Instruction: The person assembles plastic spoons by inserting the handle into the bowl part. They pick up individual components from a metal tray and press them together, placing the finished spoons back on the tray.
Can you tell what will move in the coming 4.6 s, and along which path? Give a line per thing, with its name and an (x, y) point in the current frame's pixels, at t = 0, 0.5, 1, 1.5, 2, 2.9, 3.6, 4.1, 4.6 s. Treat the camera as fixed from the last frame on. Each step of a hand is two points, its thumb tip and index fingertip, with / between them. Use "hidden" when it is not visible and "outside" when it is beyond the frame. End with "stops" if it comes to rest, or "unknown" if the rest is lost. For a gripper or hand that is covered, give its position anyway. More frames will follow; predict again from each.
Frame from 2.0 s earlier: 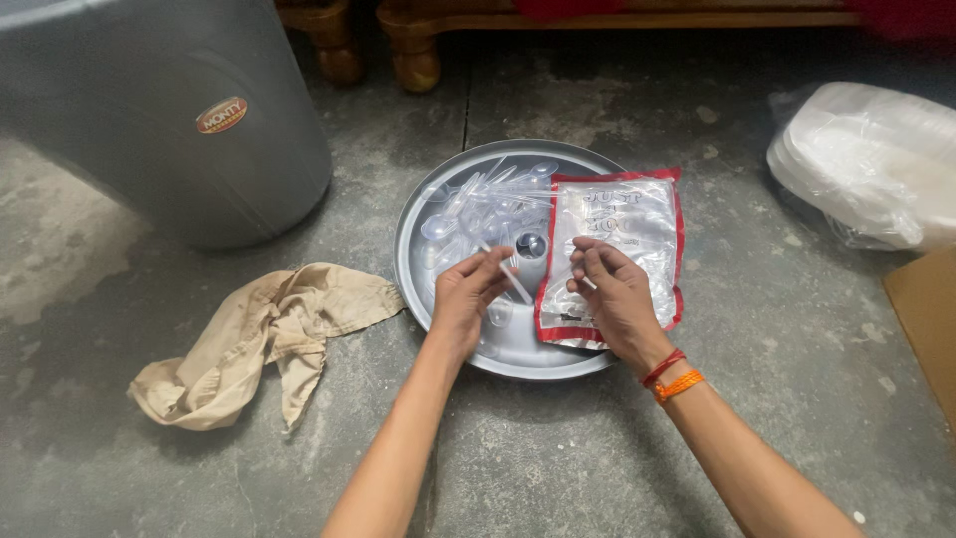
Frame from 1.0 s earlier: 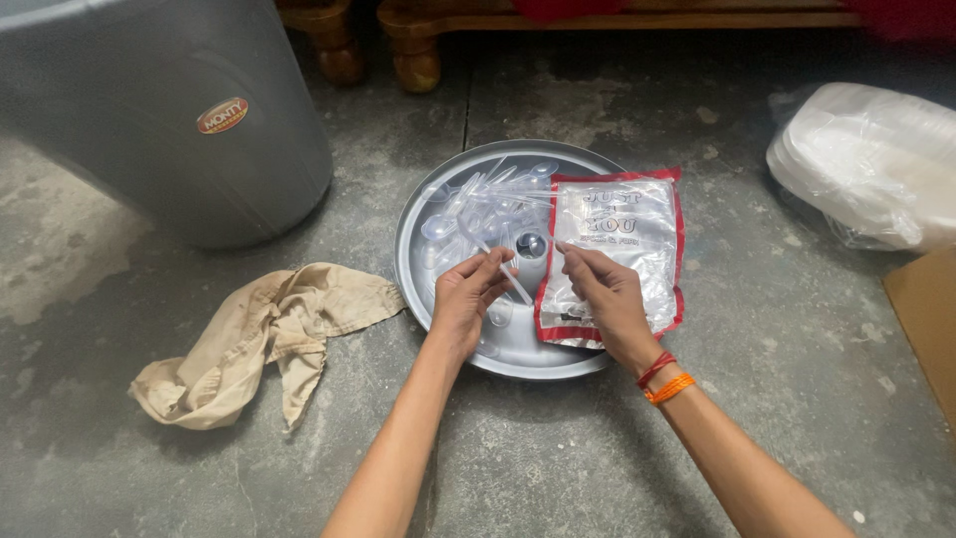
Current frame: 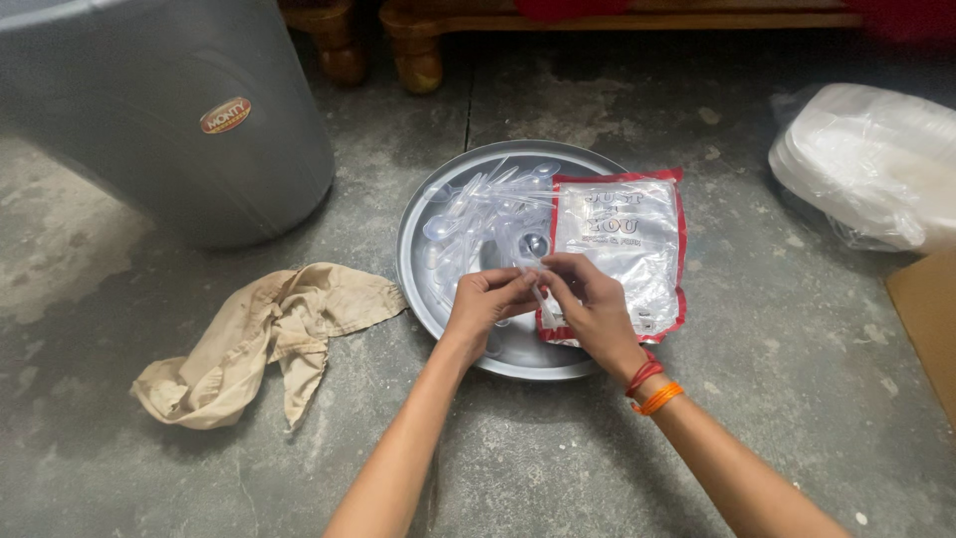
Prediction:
bunch of clear plastic cutlery: (530, 278) (524, 273) (526, 270) (447, 248) (446, 247) (510, 277) (509, 278) (499, 275) (501, 278)
left hand: (529, 276)/(535, 276) (528, 274)/(534, 271) (516, 265)/(526, 265) (452, 243)/(458, 245) (449, 242)/(457, 245) (514, 287)/(521, 281) (514, 284)/(520, 277) (503, 270)/(509, 270) (505, 272)/(511, 272)
right hand: (547, 279)/(544, 263) (541, 288)/(529, 264) (534, 297)/(524, 257) (524, 335)/(494, 312) (529, 326)/(503, 311) (554, 289)/(586, 237) (559, 274)/(553, 264) (557, 280)/(554, 250) (551, 283)/(553, 259)

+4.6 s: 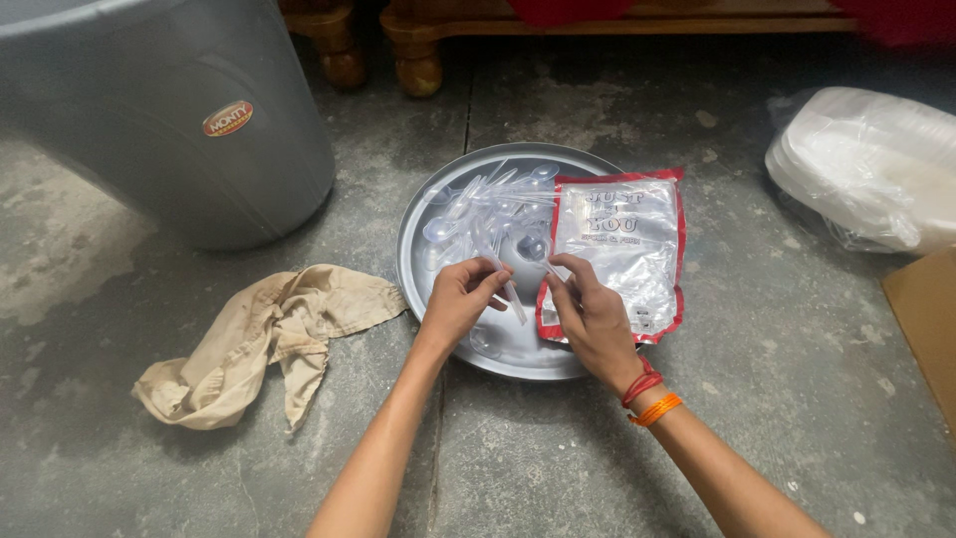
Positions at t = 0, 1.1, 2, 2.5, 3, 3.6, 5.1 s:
bunch of clear plastic cutlery: (502, 278) (514, 281) (511, 277) (482, 254) (467, 252) (474, 254) (498, 263)
left hand: (506, 273)/(512, 273) (513, 284)/(521, 279) (502, 271)/(511, 273) (480, 250)/(489, 255) (470, 246)/(478, 249) (479, 248)/(486, 254) (507, 273)/(512, 265)
right hand: (552, 284)/(554, 259) (531, 312)/(516, 266) (531, 308)/(522, 280) (522, 312)/(528, 280) (533, 356)/(510, 358) (533, 359)/(515, 361) (560, 278)/(571, 265)

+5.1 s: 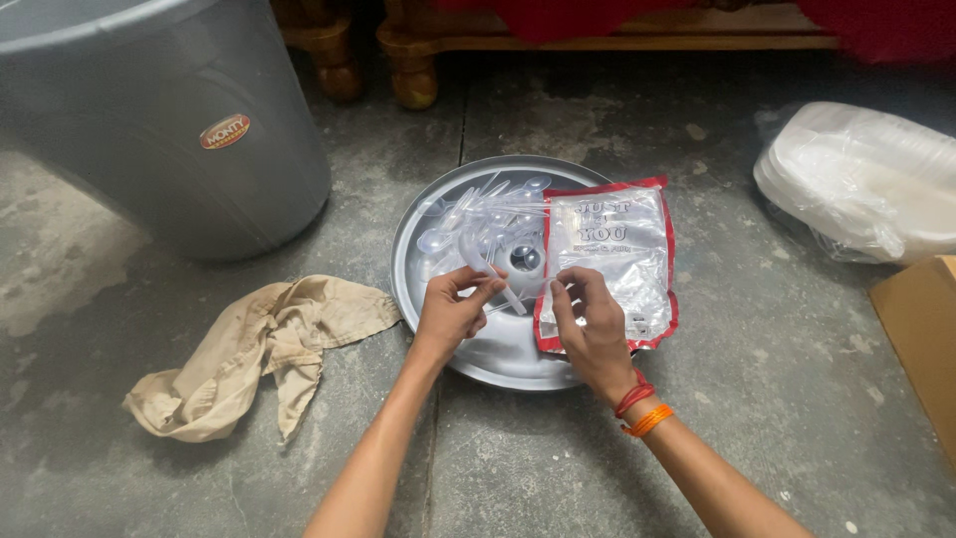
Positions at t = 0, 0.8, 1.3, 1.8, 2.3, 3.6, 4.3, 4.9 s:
bunch of clear plastic cutlery: (491, 275) (504, 288) (478, 272) (490, 278) (515, 297) (508, 289) (443, 266) (450, 270)
clear plastic utensil: (550, 290) (526, 335) (531, 311) (536, 286) hidden hidden hidden hidden
left hand: (500, 284)/(505, 276) (510, 292)/(514, 288) (489, 276)/(491, 276) (494, 281)/(502, 280) (518, 303)/(523, 304) (511, 291)/(512, 300) (455, 263)/(460, 267) (458, 264)/(459, 265)
right hand: (553, 289)/(564, 277) (531, 313)/(524, 313) (499, 360)/(514, 348) (539, 308)/(541, 277) (538, 307)/(529, 297) (528, 323)/(521, 307) (513, 362)/(479, 348) (514, 360)/(461, 332)

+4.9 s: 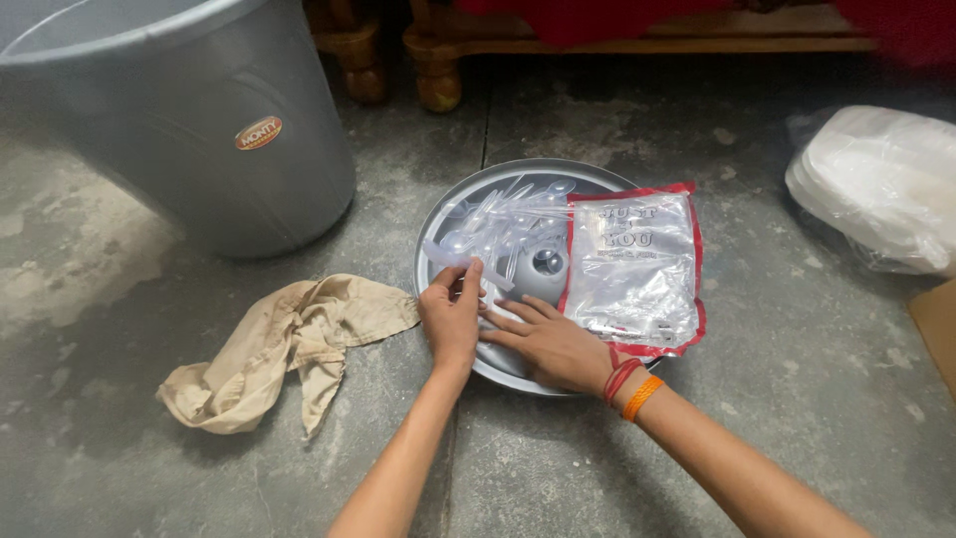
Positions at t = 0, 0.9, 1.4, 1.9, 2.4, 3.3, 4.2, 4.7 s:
bunch of clear plastic cutlery: (469, 271) (465, 266) (475, 267) (527, 294) (503, 281) (506, 284) (526, 291) (521, 290)
left hand: (478, 265)/(478, 266) (475, 265)/(475, 268) (485, 266)/(491, 269) (529, 303)/(535, 305) (512, 287)/(518, 286) (514, 286)/(519, 294) (522, 293)/(530, 298) (523, 295)/(531, 299)
right hand: (532, 362)/(479, 332) (520, 355)/(500, 346) (556, 301)/(544, 273) (544, 301)/(539, 284) (553, 294)/(554, 267) (554, 296)/(560, 288) (538, 308)/(535, 284) (540, 313)/(529, 285)

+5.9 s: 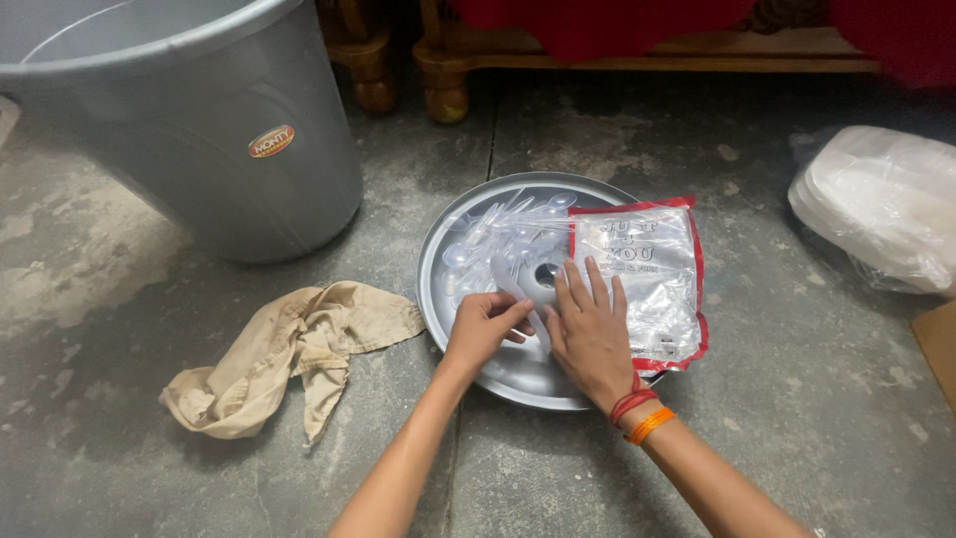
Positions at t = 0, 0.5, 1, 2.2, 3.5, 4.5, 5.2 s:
bunch of clear plastic cutlery: (520, 300) (517, 301) (537, 315) (542, 322) (542, 322) (543, 325) (549, 340)
left hand: (529, 304)/(532, 313) (519, 295)/(531, 302) (534, 314)/(545, 317) (540, 317)/(549, 322) (541, 314)/(554, 320) (545, 317)/(552, 323) (551, 340)/(559, 340)
right hand: (547, 312)/(559, 272) (582, 307)/(595, 287) (545, 327)/(547, 287) (554, 325)/(550, 280) (570, 313)/(565, 275) (556, 323)/(546, 292) (553, 313)/(555, 285)

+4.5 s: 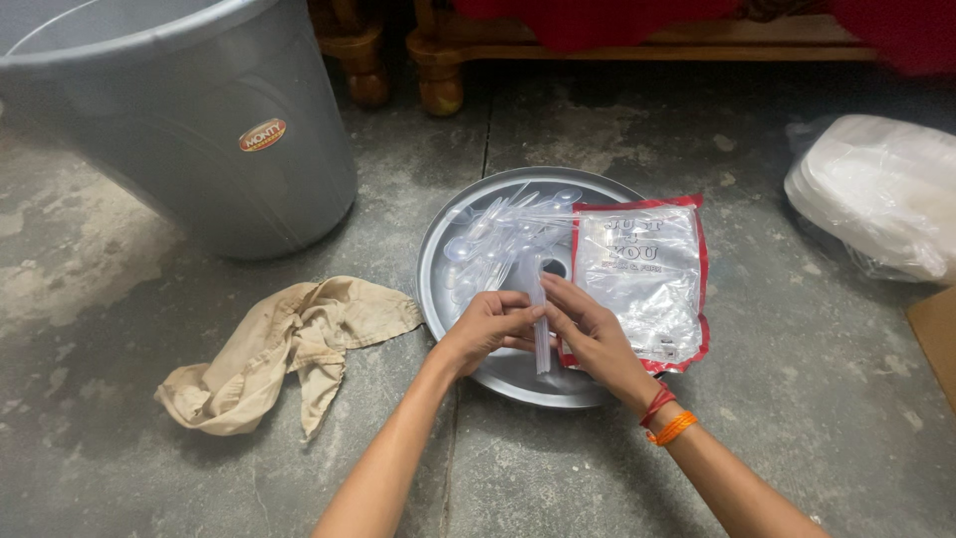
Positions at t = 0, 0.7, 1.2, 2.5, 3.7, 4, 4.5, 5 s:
bunch of clear plastic cutlery: (539, 317) (546, 331) (545, 329) (546, 320) (476, 269) (477, 269) (483, 270) (486, 270)
left hand: (541, 309)/(549, 315) (547, 332)/(556, 332) (548, 330)/(556, 331) (551, 338)/(557, 338) (490, 274)/(494, 266) (491, 274)/(495, 268) (496, 276)/(501, 268) (500, 277)/(503, 269)
right hand: (552, 315)/(542, 283) (550, 305)/(551, 276) (545, 306)/(541, 272) (551, 292)/(554, 265) (518, 320)/(514, 286) (517, 317)/(507, 280) (539, 294)/(532, 274) (569, 298)/(575, 278)

